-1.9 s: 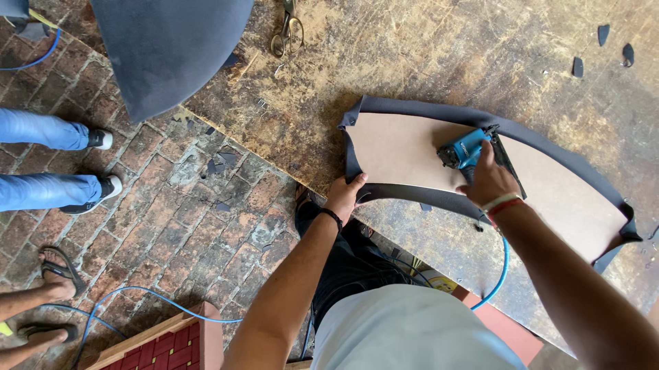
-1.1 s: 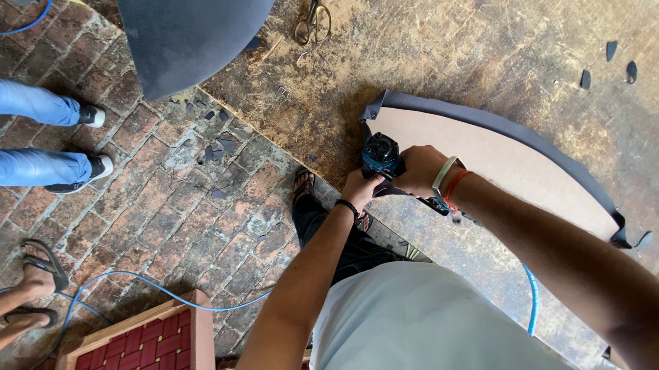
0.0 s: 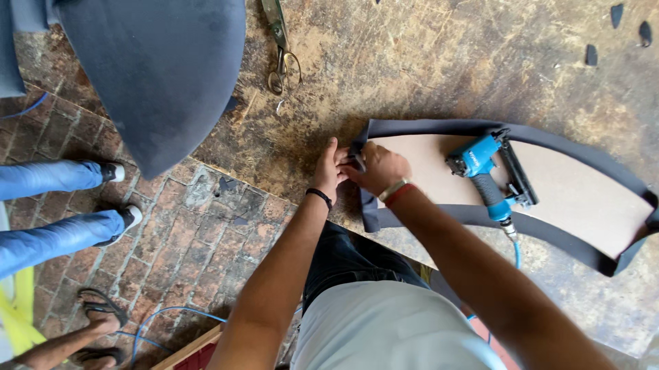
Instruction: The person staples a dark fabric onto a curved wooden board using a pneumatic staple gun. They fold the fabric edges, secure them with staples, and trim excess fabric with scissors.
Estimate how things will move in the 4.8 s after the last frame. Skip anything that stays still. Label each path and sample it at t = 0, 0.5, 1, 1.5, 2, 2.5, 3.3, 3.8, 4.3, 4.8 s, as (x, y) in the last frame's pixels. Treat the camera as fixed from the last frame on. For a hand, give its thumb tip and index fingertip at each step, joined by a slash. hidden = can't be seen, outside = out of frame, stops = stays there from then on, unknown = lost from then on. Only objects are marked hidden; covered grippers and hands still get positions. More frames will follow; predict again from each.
blue pneumatic staple gun: (492, 173) (492, 173) (492, 173) (498, 163) (394, 136) (415, 139) (444, 158) (402, 132) (402, 160) (413, 176)
curved wooden board with dark fabric: (515, 177) (512, 175) (506, 161) (521, 175) (520, 171) (518, 174) (539, 174) (529, 167) (535, 175) (541, 186)
left hand: (334, 136)/(354, 146) (370, 134)/(388, 135) (357, 143)/(376, 149) (377, 140)/(375, 133) (383, 136)/(381, 127) (389, 143)/(385, 137) (391, 157)/(371, 136) (398, 155)/(374, 131) (410, 170)/(389, 139) (371, 152)/(398, 152)
right hand: (344, 168)/(367, 154) (363, 160)/(375, 168) (359, 155)/(365, 161) (468, 186)/(505, 152) (398, 152)/(410, 151) (408, 156)/(420, 156) (443, 177)/(448, 175) (410, 151)/(424, 148) (421, 176)/(427, 177) (423, 196)/(430, 197)

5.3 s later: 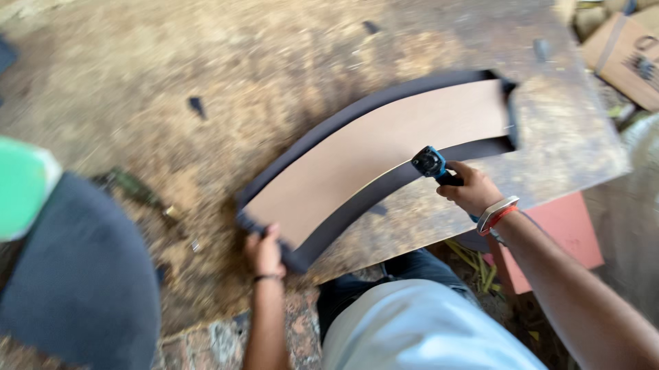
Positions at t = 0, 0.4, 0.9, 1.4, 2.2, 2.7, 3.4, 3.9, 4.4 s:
blue pneumatic staple gun: (441, 171) (523, 137) (532, 121) (532, 132) (523, 130) (482, 130) (517, 125) (523, 127) (523, 127)
curved wooden board with dark fabric: (369, 149) (359, 162) stops
left hand: (275, 230)/(271, 233) (347, 184)/(336, 175) (473, 121)/(454, 115) (473, 127)/(459, 136) (448, 128)/(441, 130) (443, 127)/(441, 125) (456, 146)/(443, 143) (451, 150)/(441, 155) (450, 154)/(443, 159)
right hand: (438, 189)/(443, 167) (515, 151)/(533, 130) (514, 139)/(517, 127) (487, 118)/(443, 130) (509, 146)/(530, 129) (485, 145)/(497, 144) (497, 146)/(512, 112) (468, 124)/(428, 147) (505, 144)/(501, 137)

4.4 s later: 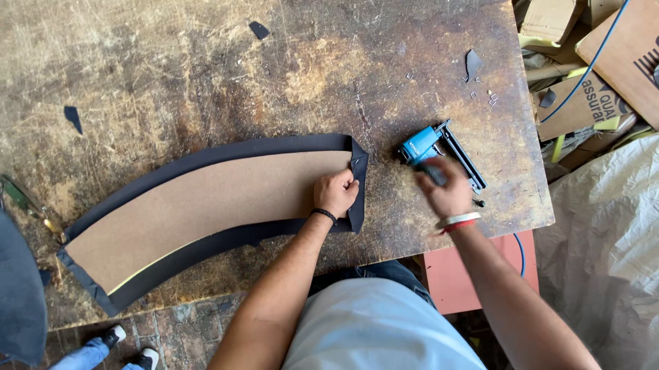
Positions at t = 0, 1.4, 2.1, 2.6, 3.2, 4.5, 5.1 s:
blue pneumatic staple gun: (440, 159) (384, 198) (442, 194) stops
left hand: (359, 179)/(349, 184) (348, 178)/(331, 174) (354, 206)/(342, 159) (358, 220)/(344, 161) (356, 219)/(345, 159) (343, 225)/(345, 166) (358, 221)/(354, 165)
right hand: (417, 177)/(425, 163) (389, 212)/(406, 208) (375, 216)/(363, 220) (352, 229)/(350, 227) (356, 225)/(349, 225) (353, 211)/(356, 222) (358, 210)/(352, 214)

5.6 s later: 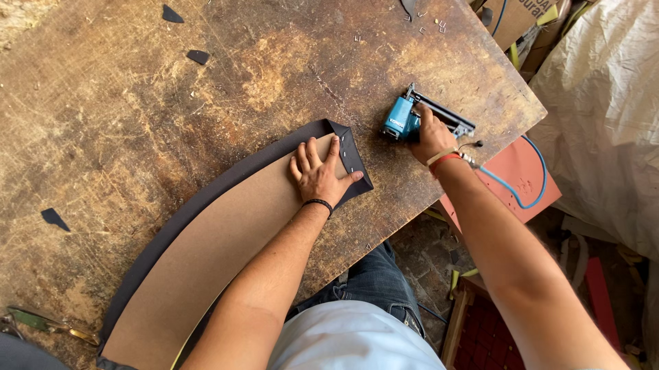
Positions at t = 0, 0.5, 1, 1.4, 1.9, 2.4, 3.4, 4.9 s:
blue pneumatic staple gun: (422, 120) (388, 200) (403, 204) (382, 152) (245, 206) (185, 360) (1, 364) outside
left hand: (361, 175)/(336, 136) (361, 172)/(338, 136) (361, 170)/(339, 134) (329, 159)/(312, 139) (265, 231)/(203, 222) outside outside outside
right hand: (408, 144)/(419, 104) (383, 219)/(393, 218) (395, 220)/(401, 224) (378, 160)/(364, 153) (251, 210)/(236, 208) (209, 291)/(185, 293) (46, 317)/(41, 316) outside

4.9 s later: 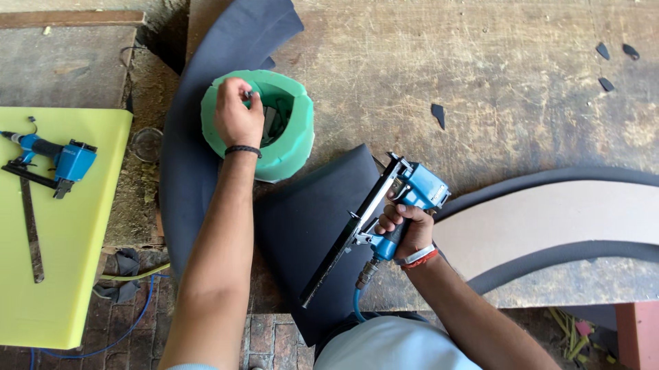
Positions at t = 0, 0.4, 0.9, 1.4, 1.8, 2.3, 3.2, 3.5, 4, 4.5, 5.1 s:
blue pneumatic staple gun: (396, 209) (435, 220) (571, 272) (655, 295) outside outside outside outside outside outside outside
silver strip of staples: (249, 95) (414, 181) (564, 275) (656, 288) hidden hidden hidden hidden hidden hidden hidden
left hand: (255, 91)/(248, 86) (394, 179)/(389, 173) (565, 264)/(565, 254) (643, 287)/(648, 279) (630, 272)/(629, 261) outside (628, 245)/(616, 197) (627, 250)/(612, 199) (643, 260)/(623, 199) (637, 264)/(619, 207) (642, 243)/(630, 202)
right hand: (402, 207)/(391, 196) (437, 221)/(424, 208) (563, 271)/(548, 253) (644, 292)/(628, 271) outside outside outside (631, 254)/(618, 258) (625, 260)/(623, 274) (629, 237)/(629, 244) outside

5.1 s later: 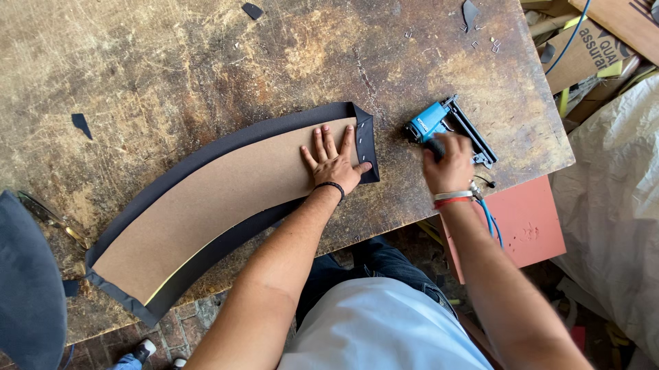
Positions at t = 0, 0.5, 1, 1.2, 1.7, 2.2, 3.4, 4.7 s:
blue pneumatic staple gun: (449, 135) (410, 183) (393, 185) (402, 182) (418, 149) (302, 153) (116, 247) (116, 247)
curved wooden board with dark fabric: (224, 190) (224, 190) (224, 190) (224, 190) (224, 190) (224, 190) (168, 204) (181, 209)
left hand: (369, 167)/(349, 125) (369, 163)/(351, 124) (368, 159)/(352, 122) (367, 157)/(351, 121) (309, 163)/(306, 149) (186, 288)/(175, 289) (168, 275)/(180, 274) (171, 276)/(157, 264)
right hand: (423, 152)/(436, 138) (409, 202)/(414, 197) (393, 205)/(401, 197) (400, 200)/(410, 192) (413, 170)/(429, 131) (338, 163)/(331, 135) (166, 266)/(157, 273) (158, 269)/(158, 265)

